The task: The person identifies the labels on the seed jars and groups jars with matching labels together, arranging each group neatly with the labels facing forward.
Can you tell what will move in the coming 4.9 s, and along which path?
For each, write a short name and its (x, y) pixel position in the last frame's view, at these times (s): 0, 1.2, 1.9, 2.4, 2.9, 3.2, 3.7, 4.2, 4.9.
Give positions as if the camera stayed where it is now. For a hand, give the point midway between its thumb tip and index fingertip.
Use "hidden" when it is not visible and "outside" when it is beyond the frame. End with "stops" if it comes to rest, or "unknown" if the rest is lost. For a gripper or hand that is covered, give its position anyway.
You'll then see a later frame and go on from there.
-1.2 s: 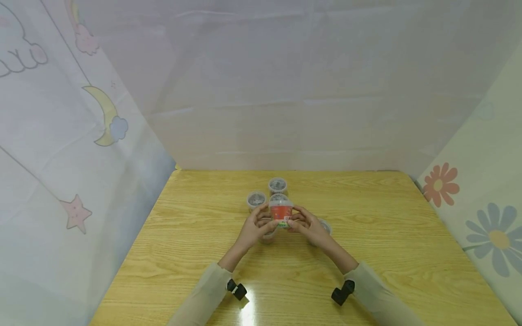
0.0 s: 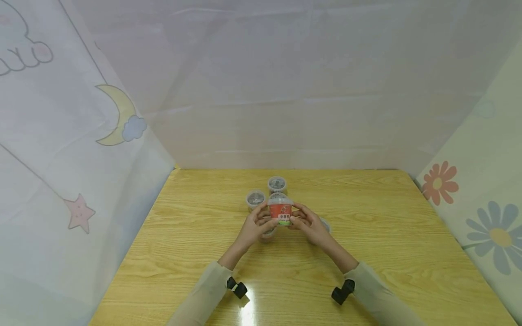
clear seed jar with red label: (281, 212) (280, 214) (281, 213) (285, 213) (288, 214) (289, 215) (289, 220) (288, 225) (288, 229)
left hand: (276, 211) (277, 212) (276, 206) (282, 207) (286, 210) (288, 213) (290, 220) (290, 224) (289, 228)
right hand: (297, 211) (296, 212) (296, 211) (299, 208) (301, 210) (300, 213) (301, 221) (298, 226) (297, 229)

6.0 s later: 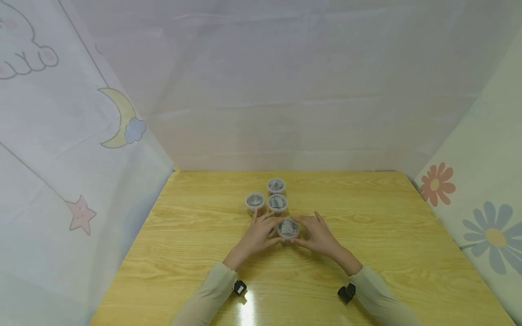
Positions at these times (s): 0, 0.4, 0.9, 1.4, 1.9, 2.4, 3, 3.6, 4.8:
left hand: (290, 231) (290, 231) (291, 230) (293, 230) (297, 229) (301, 228) (304, 227) (307, 227) (310, 227)
right hand: (297, 231) (297, 231) (298, 231) (302, 230) (307, 229) (312, 227) (315, 229) (319, 231) (324, 232)

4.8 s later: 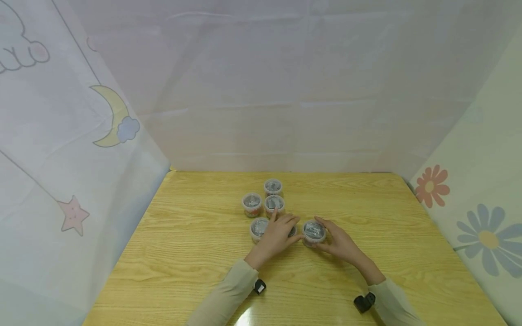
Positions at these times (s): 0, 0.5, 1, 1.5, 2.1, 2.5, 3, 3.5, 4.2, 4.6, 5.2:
clear seed jar with purple label: (314, 234) (312, 233) (311, 232) (309, 230) (308, 228) (307, 226) (306, 225) (304, 223) (298, 223) (295, 223) (292, 224)
left hand: (308, 228) (309, 232) (310, 231) (310, 230) (309, 227) (308, 226) (308, 225) (305, 223) (300, 223) (297, 224) (293, 224)
right hand: (321, 233) (320, 233) (317, 231) (316, 230) (316, 228) (315, 226) (315, 225) (312, 223) (307, 223) (304, 224) (300, 224)

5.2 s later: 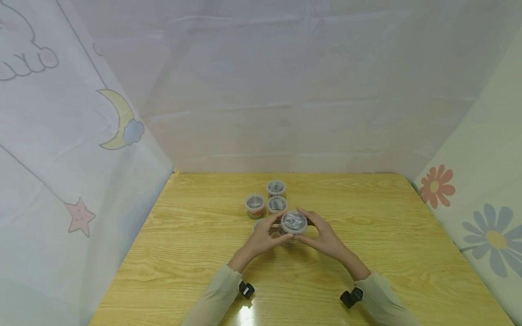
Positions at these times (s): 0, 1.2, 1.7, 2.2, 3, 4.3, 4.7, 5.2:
left hand: (295, 224) (290, 220) (292, 222) (292, 221) (289, 217) stops

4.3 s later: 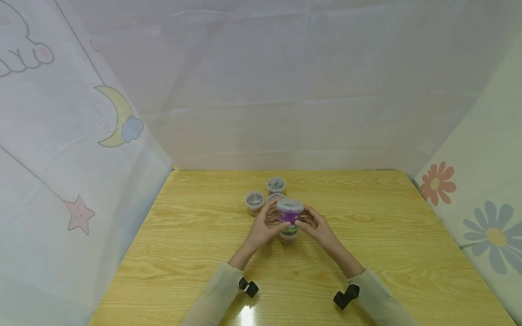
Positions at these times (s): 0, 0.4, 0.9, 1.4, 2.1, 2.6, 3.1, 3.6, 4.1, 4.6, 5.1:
right hand: (302, 214) (302, 215) (304, 215) (304, 214) (303, 213) (303, 213) (302, 213) (303, 213) (303, 212) (305, 208) (305, 204)

